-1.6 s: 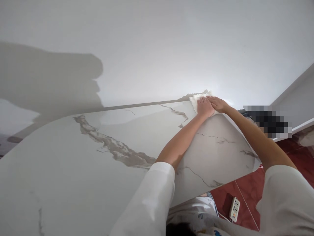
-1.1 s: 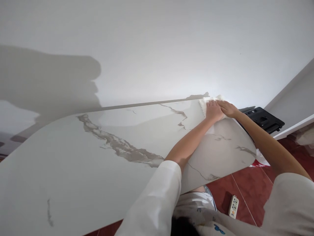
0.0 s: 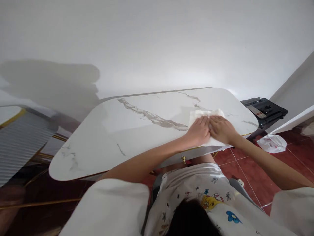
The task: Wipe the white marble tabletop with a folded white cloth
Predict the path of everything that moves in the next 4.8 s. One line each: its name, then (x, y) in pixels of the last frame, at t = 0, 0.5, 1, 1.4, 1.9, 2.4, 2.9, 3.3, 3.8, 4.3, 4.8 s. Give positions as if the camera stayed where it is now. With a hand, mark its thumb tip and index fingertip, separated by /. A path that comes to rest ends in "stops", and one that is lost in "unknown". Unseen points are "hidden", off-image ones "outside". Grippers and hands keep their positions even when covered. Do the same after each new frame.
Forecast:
folded white cloth: (207, 126) (124, 143) (84, 137) (101, 113) (116, 102) (111, 108) (92, 140) (93, 152) (125, 121) (126, 100) (126, 101)
left hand: (210, 130)/(210, 119) (112, 148)/(125, 133) (72, 134)/(86, 128) (92, 110)/(100, 108) (107, 99)/(114, 97) (103, 108)/(111, 104) (79, 142)/(91, 131) (85, 156)/(94, 142) (117, 124)/(123, 117) (120, 100)/(125, 97) (119, 101)/(125, 97)
right hand: (209, 128)/(207, 120) (112, 148)/(121, 132) (70, 140)/(81, 127) (91, 114)/(99, 106) (107, 101)/(114, 95) (102, 110)/(110, 102) (78, 148)/(88, 130) (84, 165)/(90, 143) (118, 128)/(121, 117) (122, 102)/(125, 95) (122, 103)/(124, 96)

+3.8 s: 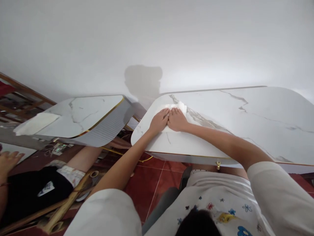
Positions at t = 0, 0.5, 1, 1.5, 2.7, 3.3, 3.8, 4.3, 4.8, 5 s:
folded white cloth: (173, 113) (175, 95) (174, 96) (168, 117) (186, 99) (186, 93) (184, 110) (190, 135) (202, 125) (203, 108)
left hand: (168, 115)/(172, 110) (171, 95)/(174, 93) (170, 96)/(175, 93) (162, 118)/(167, 113) (184, 99)/(187, 96) (185, 92)/(188, 90) (181, 112)/(184, 106) (190, 137)/(191, 126) (203, 124)/(205, 117) (201, 108)/(205, 105)
right hand: (168, 119)/(170, 109) (172, 97)/(174, 91) (172, 97)/(174, 92) (162, 121)/(166, 111) (185, 101)/(185, 95) (186, 94)/(187, 89) (182, 115)/(184, 106) (192, 142)/(189, 127) (205, 129)/(202, 118) (204, 110)/(204, 102)

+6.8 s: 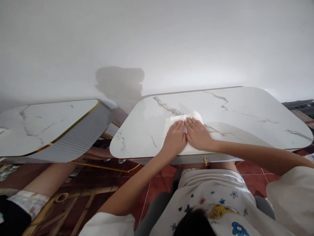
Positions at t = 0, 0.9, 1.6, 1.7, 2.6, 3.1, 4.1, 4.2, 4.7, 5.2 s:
folded white cloth: (184, 130) (202, 112) (195, 93) (195, 92) (196, 118) (222, 130) (209, 93) (209, 93) (210, 95) (214, 121)
left hand: (183, 131)/(184, 122) (204, 112)/(201, 103) (195, 91)/(197, 89) (195, 90)/(196, 88) (197, 123)/(197, 113) (225, 132)/(221, 120) (213, 93)/(211, 90) (212, 92)/(211, 89) (213, 96)/(213, 91) (218, 124)/(215, 115)
right hand: (187, 130)/(185, 120) (205, 111)/(202, 104) (198, 91)/(195, 89) (198, 90)/(195, 88) (199, 122)/(197, 113) (227, 131)/(219, 121) (214, 92)/(209, 90) (213, 91)/(209, 89) (215, 95)/(211, 90) (218, 124)/(211, 115)

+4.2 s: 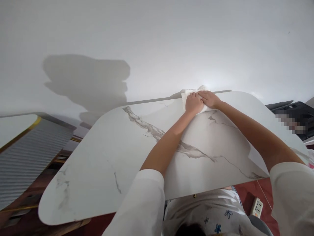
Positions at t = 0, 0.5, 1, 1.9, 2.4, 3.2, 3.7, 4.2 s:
folded white cloth: (195, 100) (196, 102) (203, 140) (225, 127) (214, 100) (211, 100) (219, 121) (244, 149)
left hand: (199, 99)/(198, 95) (200, 104)/(200, 98) (208, 145)/(204, 131) (234, 131)/(228, 118) (219, 102)/(215, 96) (216, 100)/(213, 94) (226, 123)/(220, 112) (254, 156)/(242, 139)
right hand: (201, 98)/(195, 95) (202, 103)/(198, 96) (208, 143)/(199, 131) (233, 127)/(224, 118) (217, 99)/(212, 95) (217, 99)/(212, 93) (226, 121)/(217, 113) (252, 152)/(238, 139)

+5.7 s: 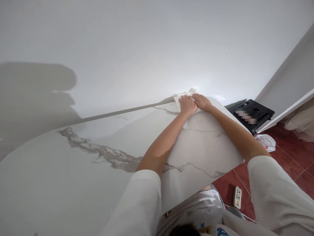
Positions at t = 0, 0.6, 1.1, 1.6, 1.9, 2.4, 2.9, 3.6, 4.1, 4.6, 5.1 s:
folded white cloth: (187, 102) (198, 129) (213, 143) (219, 129) (206, 114) (193, 102) (203, 101) (231, 125) (204, 161) outside outside
left hand: (193, 101)/(190, 99) (205, 130)/(199, 123) (222, 147)/(212, 133) (230, 132)/(220, 121) (215, 114)/(208, 108) (200, 101)/(195, 97) (211, 102)/(206, 97) (242, 127)/(232, 117) (211, 167)/(204, 148) outside/(57, 214) outside
right hand: (196, 101)/(191, 97) (206, 128)/(201, 120) (221, 141)/(213, 133) (227, 127)/(220, 122) (214, 111)/(208, 109) (200, 100)/(195, 98) (213, 101)/(207, 97) (241, 123)/(233, 117) (212, 163)/(203, 148) outside/(39, 227) outside

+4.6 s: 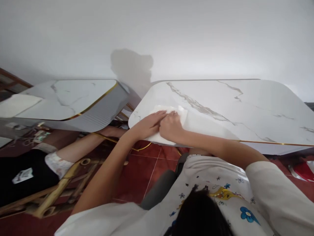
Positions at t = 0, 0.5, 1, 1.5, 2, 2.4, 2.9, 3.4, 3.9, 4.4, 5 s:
folded white cloth: (168, 123) (145, 115) (156, 94) (163, 84) (159, 91) (147, 107) (146, 118) (160, 108) (169, 87) (173, 83) (170, 92)
left hand: (162, 124)/(169, 114) (137, 111)/(145, 106) (151, 93)/(156, 89) (159, 82)/(164, 80) (155, 90)/(159, 87) (142, 107)/(149, 102) (143, 118)/(150, 110) (156, 106)/(161, 101) (165, 87)/(169, 84) (168, 81)/(173, 79) (166, 92)/(170, 89)
right hand: (161, 125)/(163, 116) (136, 113)/(143, 106) (152, 91)/(156, 89) (161, 81)/(164, 80) (155, 90)/(160, 85) (142, 108)/(148, 100) (144, 121)/(147, 111) (157, 108)/(159, 103) (167, 86)/(169, 85) (170, 80)/(173, 79) (167, 93)/(171, 88)

